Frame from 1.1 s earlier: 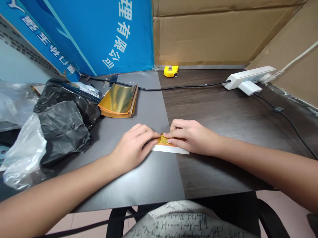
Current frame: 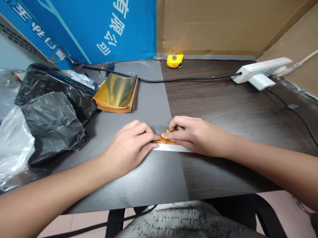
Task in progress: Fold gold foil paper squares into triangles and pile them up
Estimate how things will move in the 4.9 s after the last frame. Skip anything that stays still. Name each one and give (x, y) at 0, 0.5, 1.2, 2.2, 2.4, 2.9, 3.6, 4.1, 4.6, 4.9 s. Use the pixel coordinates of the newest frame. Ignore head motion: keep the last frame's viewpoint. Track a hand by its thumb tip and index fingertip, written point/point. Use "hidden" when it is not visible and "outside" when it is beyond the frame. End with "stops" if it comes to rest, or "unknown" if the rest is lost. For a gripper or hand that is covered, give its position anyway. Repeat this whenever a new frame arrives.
folded gold foil paper: (168, 142) (167, 143) (165, 143) (173, 142) (171, 142) (168, 143) (175, 154) (181, 187) (170, 142) (169, 143)
left hand: (158, 142)/(160, 140) (157, 142)/(157, 146) (157, 143)/(155, 146) (154, 147)/(157, 147) (154, 146)/(156, 146) (151, 149)/(147, 151) (158, 150)/(164, 140) (183, 225)/(174, 216) (159, 153)/(158, 152) (161, 156)/(163, 153)
right hand: (170, 138)/(162, 139) (173, 141)/(162, 140) (174, 145)/(160, 140) (181, 134)/(166, 134) (180, 140)/(162, 138) (177, 142)/(161, 142) (179, 148)/(166, 145) (184, 185)/(172, 179) (176, 138)/(178, 137) (177, 141)/(171, 146)

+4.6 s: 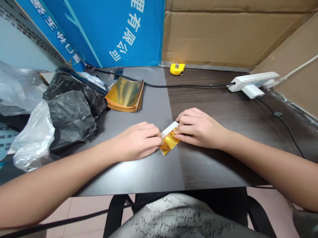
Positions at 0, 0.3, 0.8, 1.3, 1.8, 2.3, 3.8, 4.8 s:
folded gold foil paper: (170, 139) (170, 140) (166, 138) (165, 138) (164, 138) (164, 138) (161, 140) (169, 138)
left hand: (161, 146)/(160, 147) (162, 150)/(164, 148) (163, 143)/(157, 145) (162, 142)/(154, 145) (160, 141)/(153, 145) (159, 139)/(153, 144) (153, 135)/(157, 139) (159, 150)/(161, 148)
right hand: (175, 135)/(178, 135) (176, 137)/(171, 142) (168, 147)/(173, 147) (167, 141)/(172, 146) (167, 140)/(175, 147) (167, 140)/(174, 146) (166, 141)/(170, 146) (180, 155)/(175, 154)

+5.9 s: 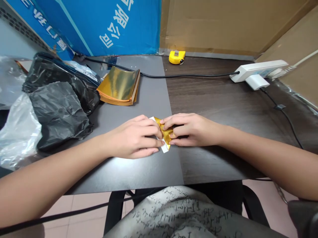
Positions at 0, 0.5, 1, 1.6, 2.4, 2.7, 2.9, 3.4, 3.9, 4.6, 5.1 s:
folded gold foil paper: (164, 134) (151, 157) (159, 145) (151, 153) (161, 132) stops
left hand: (159, 150)/(162, 146) (172, 193)/(160, 188) (171, 171)/(161, 172) (170, 187)/(160, 187) (166, 151)/(162, 151) (164, 151)/(161, 151) (163, 151)/(162, 152) (163, 149)/(163, 152) (163, 149)/(161, 152) (162, 149)/(162, 149) (161, 149)/(159, 150)
right hand: (171, 143)/(171, 142) (175, 183)/(175, 174) (168, 166)/(168, 158) (171, 183)/(174, 172) (167, 149)/(167, 148) (176, 155)/(167, 154) (177, 156)/(167, 154) (178, 156)/(166, 155) stops

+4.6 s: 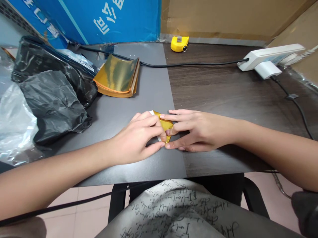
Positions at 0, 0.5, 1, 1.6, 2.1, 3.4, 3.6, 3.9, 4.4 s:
folded gold foil paper: (164, 126) (164, 125) (164, 126) (164, 128) (170, 122) (175, 121) (175, 123) (177, 147) (176, 153)
left hand: (164, 142)/(164, 142) (163, 142)/(161, 143) (163, 141)/(160, 141) (158, 128)/(155, 131) (161, 119)/(152, 121) (177, 126)/(177, 115) (178, 129)/(176, 117) (181, 152)/(180, 139) (182, 159)/(182, 143)
right hand: (181, 147)/(166, 148) (181, 147)/(167, 149) (181, 148)/(167, 148) (179, 149)/(165, 147) (192, 140)/(182, 132) (190, 110)/(185, 112) (188, 122)/(185, 118) (187, 187)/(194, 166) (181, 167)/(194, 172)

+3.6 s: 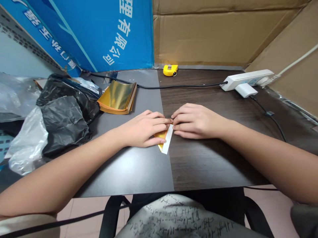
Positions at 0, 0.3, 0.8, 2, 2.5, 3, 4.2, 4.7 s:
folded gold foil paper: (165, 138) (166, 160) (164, 166) (159, 145) (159, 145) (158, 145) (160, 145) (162, 147)
left hand: (167, 143)/(167, 132) (169, 165)/(170, 153) (169, 172)/(171, 156) (160, 156)/(165, 139) (160, 156)/(164, 140) (160, 156)/(165, 139) (160, 158)/(168, 138) (161, 161)/(165, 140)
right hand: (175, 136)/(174, 133) (172, 201)/(181, 180) (167, 180)/(180, 185) (165, 161)/(164, 164) (165, 161)/(164, 164) (164, 159)/(167, 162) (163, 164)/(167, 166) (173, 159)/(176, 156)

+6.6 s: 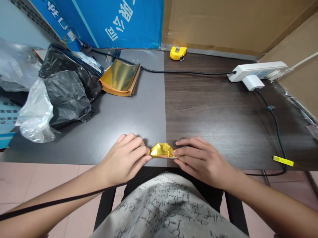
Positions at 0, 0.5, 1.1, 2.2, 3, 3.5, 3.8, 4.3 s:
folded gold foil paper: (161, 151) (161, 147) (160, 147) (157, 146) (168, 140) (171, 77) (167, 76) (168, 70)
left hand: (149, 156)/(147, 157) (148, 151)/(145, 153) (149, 150)/(144, 153) (140, 151)/(135, 152) (155, 144)/(161, 142) (166, 85)/(169, 84) (163, 84)/(165, 84) (166, 78)/(166, 79)
right hand: (176, 159)/(176, 161) (176, 152)/(176, 155) (175, 149)/(177, 153) (166, 165)/(166, 144) (180, 135)/(172, 137) (177, 75)/(171, 74) (176, 71)/(173, 71) (176, 70)/(173, 71)

